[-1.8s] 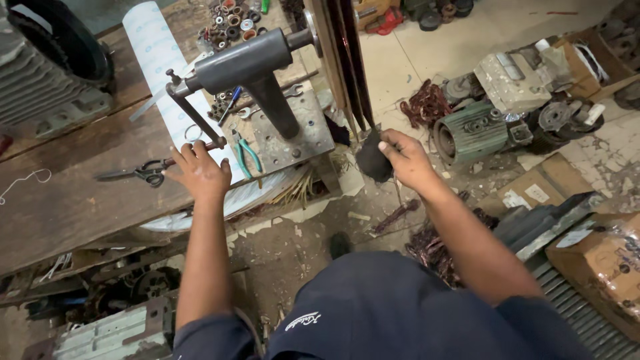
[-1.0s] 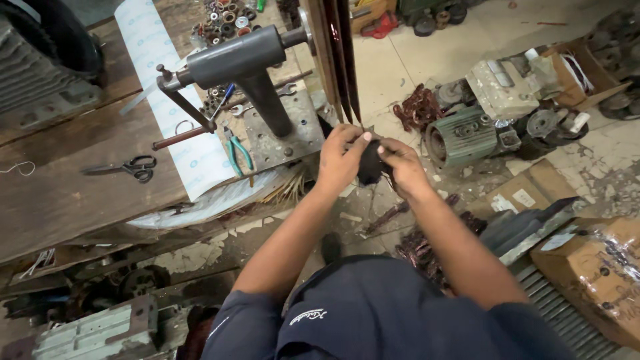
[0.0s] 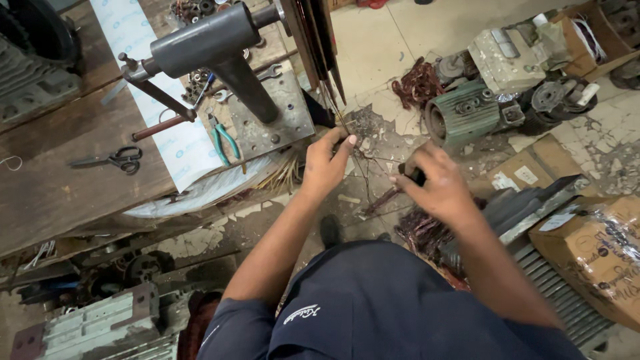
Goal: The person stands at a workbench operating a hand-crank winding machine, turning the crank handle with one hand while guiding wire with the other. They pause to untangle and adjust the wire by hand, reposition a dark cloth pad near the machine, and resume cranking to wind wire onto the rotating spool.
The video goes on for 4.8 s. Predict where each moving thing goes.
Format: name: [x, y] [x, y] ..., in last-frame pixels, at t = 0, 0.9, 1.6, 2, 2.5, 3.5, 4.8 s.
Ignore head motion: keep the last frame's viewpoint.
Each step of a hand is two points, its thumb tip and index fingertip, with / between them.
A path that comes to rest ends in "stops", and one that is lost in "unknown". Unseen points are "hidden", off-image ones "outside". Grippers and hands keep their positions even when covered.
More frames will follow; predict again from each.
dark cloth pad: [414, 175] [390, 175] [378, 160] [374, 165] [362, 182] [460, 201] [384, 197]
thin copper wire: [360, 158] [360, 160] [354, 149] [350, 153] [339, 165] [350, 166] [359, 171]
left hand: [353, 138]/[349, 140] [357, 152]/[355, 160] [353, 146]/[357, 154] [348, 148]/[354, 154] [338, 153]/[341, 160] [326, 149]/[330, 156] [351, 145]/[355, 151]
right hand: [398, 178]/[411, 169] [378, 162]/[384, 156] [371, 153]/[371, 146] [368, 161]/[365, 153] [352, 178]/[347, 168] [448, 203]/[460, 192] [369, 190]/[370, 183]

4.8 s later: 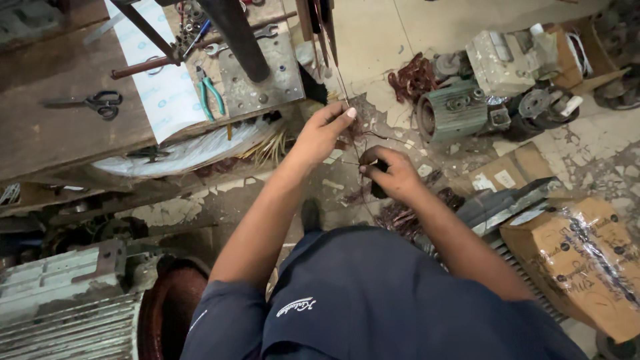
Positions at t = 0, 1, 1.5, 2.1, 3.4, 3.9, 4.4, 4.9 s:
dark cloth pad: [378, 180] [426, 266] [373, 231] [377, 223] [407, 153] [404, 157] stops
thin copper wire: [356, 145] [364, 150] [371, 153] [371, 154] [378, 135] [381, 136] [383, 133] [380, 129]
left hand: [352, 111]/[355, 120] [357, 108]/[358, 120] [360, 104]/[364, 113] [360, 105]/[365, 115] [364, 105]/[369, 115] [369, 109]/[376, 121] [377, 110]/[381, 120] [380, 111]/[386, 118]
right hand: [363, 169]/[365, 162] [415, 239]/[420, 239] [358, 206]/[361, 195] [370, 206]/[371, 198] [401, 136]/[400, 124] [401, 124]/[403, 121] [393, 128]/[400, 123] [377, 138]/[394, 128]

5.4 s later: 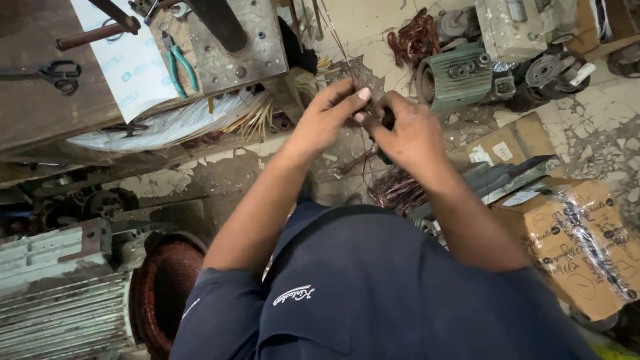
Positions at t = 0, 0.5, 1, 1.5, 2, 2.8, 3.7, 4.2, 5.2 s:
dark cloth pad: [387, 135] [392, 146] [399, 134] [397, 118] [391, 140] [390, 137] [445, 118] [524, 161] [382, 88]
thin copper wire: [363, 108] [355, 117] [359, 107] [360, 102] [354, 113] [349, 92] [332, 106] [321, 119] [321, 91]
left hand: [363, 93]/[371, 100] [356, 95]/[361, 104] [364, 86]/[368, 94] [376, 88]/[382, 91] [355, 100]/[351, 100] [365, 101]/[365, 100] [329, 111]/[325, 108] [315, 99]/[324, 108] [326, 116]/[342, 108]
right hand: [366, 118]/[382, 112] [360, 137]/[372, 122] [376, 119]/[380, 108] [368, 113]/[386, 101] [370, 141]/[371, 129] [363, 119]/[366, 108] [425, 112]/[424, 104] [520, 137]/[542, 133] [384, 60]/[362, 60]

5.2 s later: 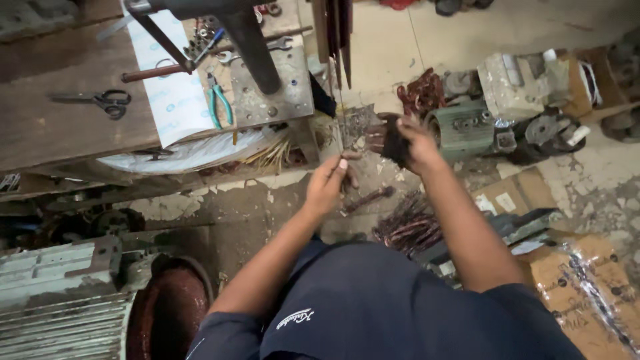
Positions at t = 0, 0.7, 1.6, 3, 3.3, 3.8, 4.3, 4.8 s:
dark cloth pad: [394, 141] [374, 163] [401, 142] [332, 57] [334, 29] [338, 53] [338, 152] [340, 170]
metal crank with red-brown handle: [172, 50] [172, 50] [172, 50] [172, 50] [172, 50] [173, 35] [171, 46] [140, 63]
wooden winding spool: [334, 36] [334, 36] [334, 36] [334, 36] [334, 36] outside outside outside
thin copper wire: [341, 140] [344, 137] [343, 140] [355, 127] [354, 118] [344, 90] [342, 114] [344, 130]
left hand: [344, 161]/[359, 155] [355, 158]/[352, 157] [344, 163]/[352, 165] [363, 178]/[364, 182] [342, 172]/[349, 162] [185, 62]/[168, 56] [192, 76]/[173, 77] [117, 77]/[116, 94]
right hand: [397, 118]/[378, 116] [374, 149]/[366, 149] [408, 114]/[398, 119] [347, 38]/[344, 23] [348, 18]/outside [356, 49]/[344, 36] [349, 144]/[349, 126] [353, 165]/[352, 150]

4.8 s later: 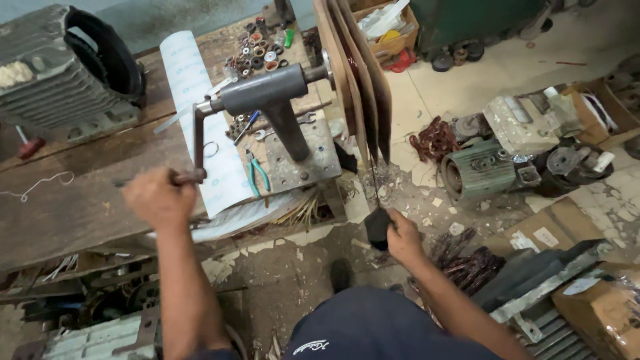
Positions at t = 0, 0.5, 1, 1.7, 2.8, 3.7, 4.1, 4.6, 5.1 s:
dark cloth pad: [377, 227] [374, 218] [370, 209] [374, 192] [373, 173] [381, 167] [390, 159] [451, 180] [401, 217]
metal crank with red-brown handle: [199, 155] [172, 63] [218, 123] [160, 76] [170, 67] [169, 57] stops
wooden winding spool: [358, 75] [348, 69] [348, 53] [343, 56] [347, 68] [344, 49] [352, 53] [355, 53] [359, 55]
thin copper wire: [375, 188] [373, 183] [367, 166] [372, 159] [372, 204] [371, 199] [372, 198] [383, 172] [382, 164]
left hand: [177, 168]/[176, 182] [157, 51]/[115, 16] [232, 144]/[213, 127] [113, 65]/[113, 64] [149, 56]/[132, 40] [359, 154]/[381, 135] [361, 146]/[377, 132] [357, 146]/[374, 136] [362, 148]/[375, 138]
right hand: [389, 220]/[386, 206] [384, 213]/[382, 200] [382, 200]/[378, 186] [389, 190]/[383, 177] [385, 177]/[375, 163] [392, 170]/[388, 159] [404, 163]/[402, 152] [464, 169]/[455, 163] [376, 227]/[383, 209]

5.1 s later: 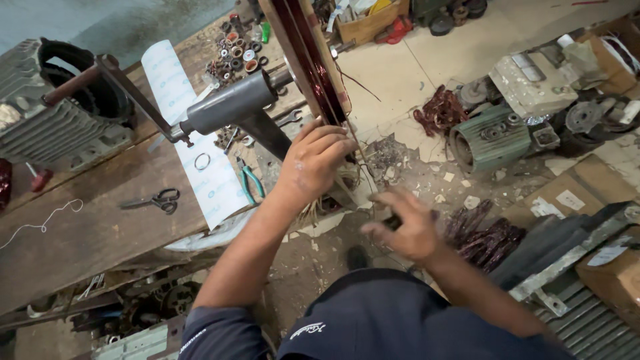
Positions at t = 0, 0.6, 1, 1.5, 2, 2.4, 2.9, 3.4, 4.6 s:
dark cloth pad: [392, 220] [384, 233] [405, 266] [378, 204] [376, 188] [375, 192] [374, 186] [367, 187] [359, 183]
metal crank with red-brown handle: [131, 90] [131, 90] [131, 90] [131, 90] [131, 90] [131, 90] [131, 90] [147, 87] [174, 107]
wooden winding spool: [312, 65] [315, 70] [315, 72] [315, 69] [314, 68] [312, 67] [311, 65] [331, 74] [323, 75]
thin copper wire: [365, 168] [368, 175] [363, 173] [360, 166] [361, 158] [361, 155] [361, 157] [358, 163] [348, 158]
left hand: [341, 154]/[352, 144] [335, 156]/[350, 145] [336, 156]/[348, 148] [337, 157]/[349, 150] [339, 158]/[353, 150] [339, 159]/[351, 150] [261, 147]/[242, 110] [128, 109]/[79, 69] [159, 98]/[140, 88]
right hand: [368, 233]/[373, 213] [386, 232]/[379, 221] [386, 255]/[383, 247] [365, 176]/[353, 166] [365, 178]/[363, 162] [366, 165]/[364, 156] [365, 170]/[367, 166] [359, 175]/[363, 170] [355, 178]/[358, 171]

